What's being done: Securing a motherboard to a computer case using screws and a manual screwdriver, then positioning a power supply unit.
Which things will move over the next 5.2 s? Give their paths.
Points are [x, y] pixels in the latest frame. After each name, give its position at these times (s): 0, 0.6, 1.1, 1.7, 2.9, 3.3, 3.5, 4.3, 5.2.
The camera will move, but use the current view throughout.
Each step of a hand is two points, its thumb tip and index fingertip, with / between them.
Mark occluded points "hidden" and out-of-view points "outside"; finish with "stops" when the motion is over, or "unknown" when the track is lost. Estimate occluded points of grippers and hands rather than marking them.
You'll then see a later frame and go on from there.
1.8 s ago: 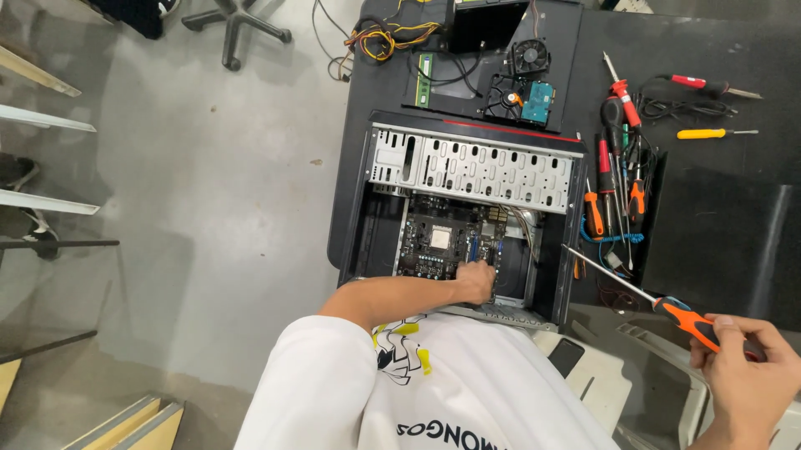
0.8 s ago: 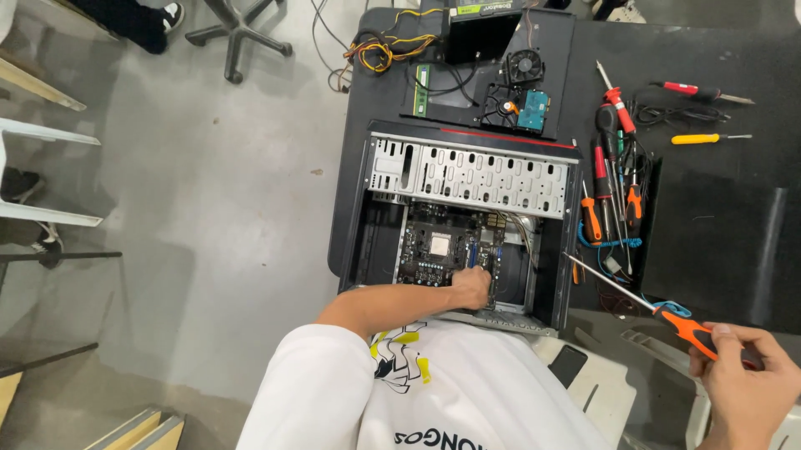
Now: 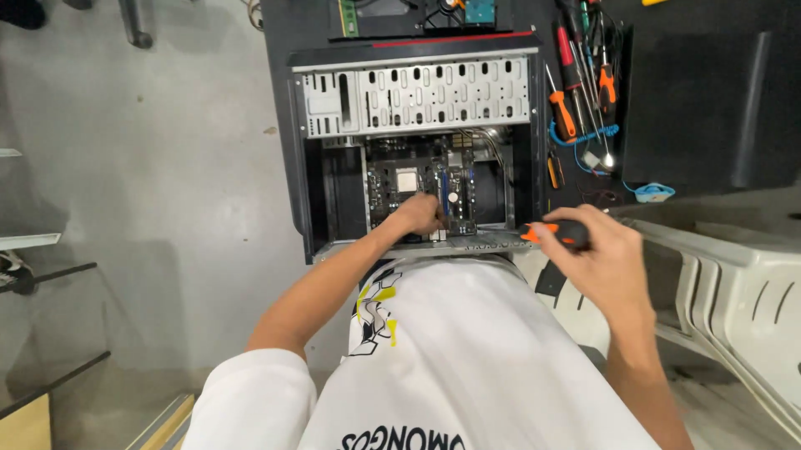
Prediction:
large orange and black screwdriver: [536, 233] [488, 225] [480, 226] [466, 225] [469, 229] [455, 244] [458, 236] [469, 228] [470, 228]
left hand: [442, 223]/[439, 221] [448, 225]/[447, 224] [449, 225]/[447, 224] [462, 232]/[457, 230] [494, 255]/[493, 234] [461, 262]/[462, 235] [469, 270]/[482, 240] [471, 258]/[487, 237] [469, 246]/[473, 239]
right hand: [541, 222]/[548, 219] [478, 227]/[487, 219] [470, 232]/[478, 221] [467, 240]/[469, 208] [463, 202]/[484, 175] [469, 253]/[464, 240] [480, 228]/[502, 250] [462, 229]/[492, 237] [469, 244]/[482, 219]

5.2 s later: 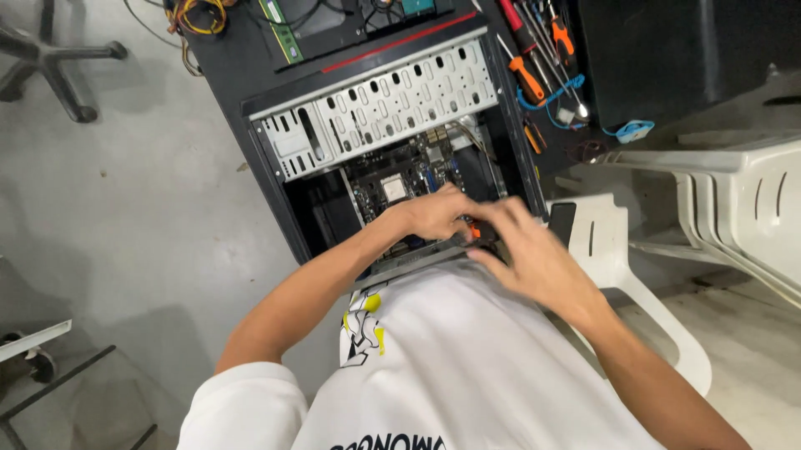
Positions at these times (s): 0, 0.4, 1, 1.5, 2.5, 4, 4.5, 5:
large orange and black screwdriver: [474, 231] [495, 220] [637, 57] [554, 69] [550, 80] stops
open black computer case: [394, 156] [394, 156] [394, 156] [394, 156] [397, 165] [377, 157] stops
left hand: [476, 244]/[478, 236] [460, 204]/[480, 180] [414, 187]/[396, 154] [392, 176]/[371, 156] [294, 218]/[275, 203] [370, 330]/[371, 330] [166, 255]/[184, 259] outside
right hand: [478, 247]/[483, 219] [492, 231]/[518, 216] [678, 71]/[674, 70] [571, 90]/[568, 96] [487, 167]/[508, 133] outside outside unknown

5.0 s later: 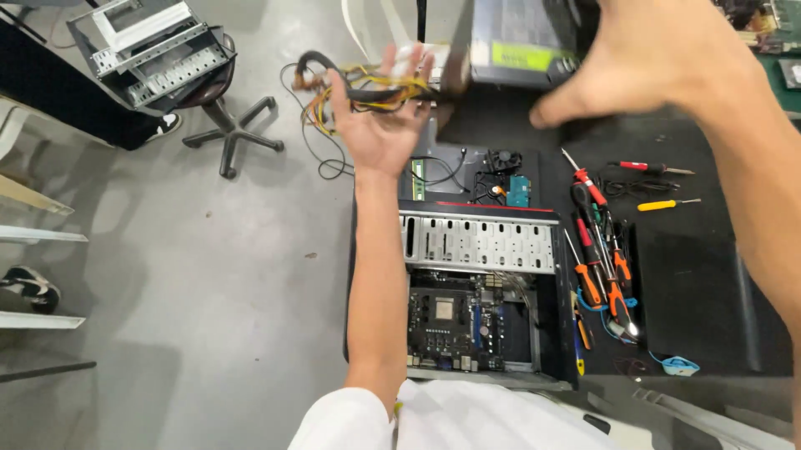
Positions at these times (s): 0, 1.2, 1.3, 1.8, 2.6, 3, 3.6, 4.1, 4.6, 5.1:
black power supply with green label and cables: [519, 63] [426, 314] [411, 319] [401, 320] [395, 329] [386, 320] [381, 326] [381, 321] [383, 324] [380, 336]
left hand: [331, 77]/[387, 51] [382, 167]/[371, 184] [381, 173]/[371, 189] [392, 190]/[385, 202] [432, 257]/[424, 234] [421, 280]/[421, 262] [350, 321]/[338, 291] [364, 373]/[347, 338] [371, 375]/[355, 342] [375, 374]/[355, 348]

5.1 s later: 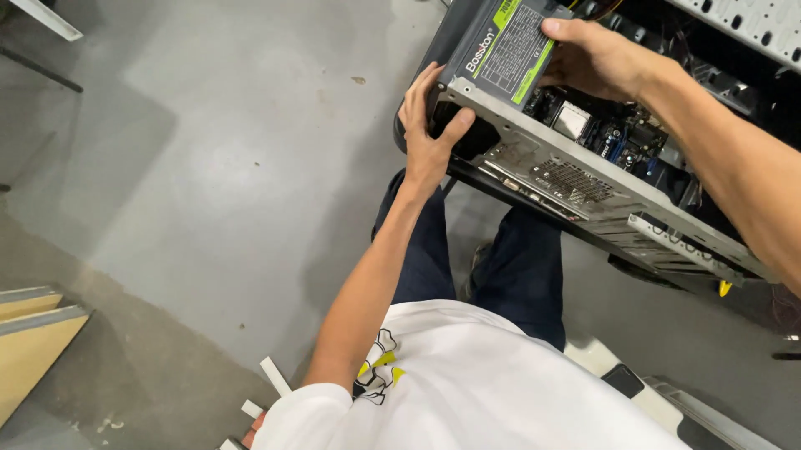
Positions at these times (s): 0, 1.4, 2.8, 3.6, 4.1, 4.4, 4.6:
black power supply with green label and cables: [507, 53] [528, 51] [550, 65] stops
left hand: [469, 112]/[445, 70] [365, 67]/[391, 42] outside outside outside outside outside
right hand: [546, 29]/[510, 39] [615, 1]/[578, 16] [768, 330]/[742, 324] [757, 152]/[778, 144] outside outside outside

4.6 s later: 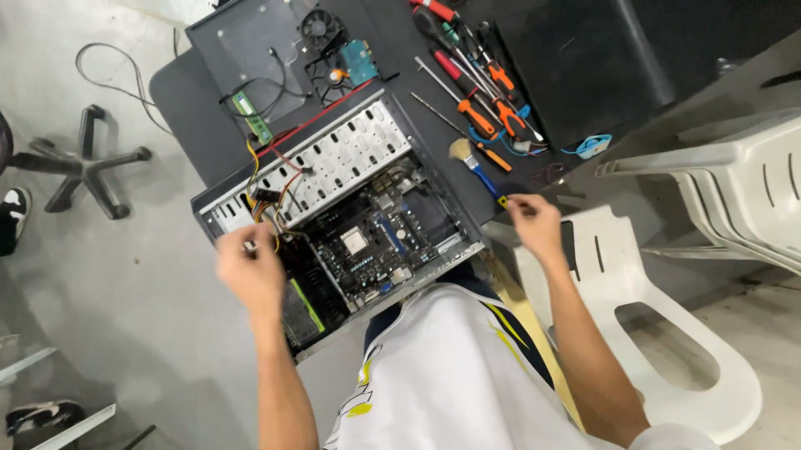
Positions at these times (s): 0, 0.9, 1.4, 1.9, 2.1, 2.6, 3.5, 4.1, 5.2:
large orange and black screwdriver: [503, 110] [494, 247] [414, 314] [439, 302] [447, 305] [403, 380] [400, 402] [395, 405] [397, 397]
small metal screw: hidden hidden [308, 239] [326, 254] [325, 272] [312, 321] [346, 322] [342, 307] [341, 309]
left hand: [269, 223]/[266, 230] [373, 166]/[374, 155] [293, 240]/[300, 232] [316, 253]/[319, 247] [320, 267]/[323, 262] [304, 320]/[315, 314] [346, 347]/[351, 339] [340, 335]/[346, 317] [310, 269]/[297, 270]
right hand: [517, 198]/[516, 194] [501, 269]/[503, 240] [426, 338]/[419, 312] [454, 320]/[440, 293] [465, 322]/[447, 296] [413, 398]/[394, 370] [412, 426]/[397, 408] [402, 434]/[388, 416] [407, 421]/[393, 404]

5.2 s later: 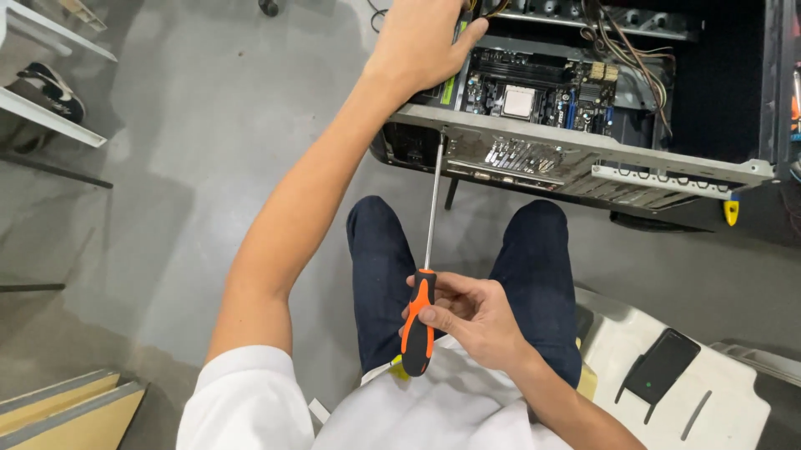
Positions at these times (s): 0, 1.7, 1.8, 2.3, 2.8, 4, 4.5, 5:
large orange and black screwdriver: [425, 280] [439, 283] [440, 283] [439, 282] [437, 279] [443, 275] [446, 275] [427, 275]
right hand: [422, 313]/[410, 284] [427, 320]/[419, 287] [426, 320]/[418, 286] [424, 321]/[415, 287] [422, 315]/[414, 282] [451, 278]/[412, 262] [446, 231]/[432, 237] [432, 220]/[417, 206]

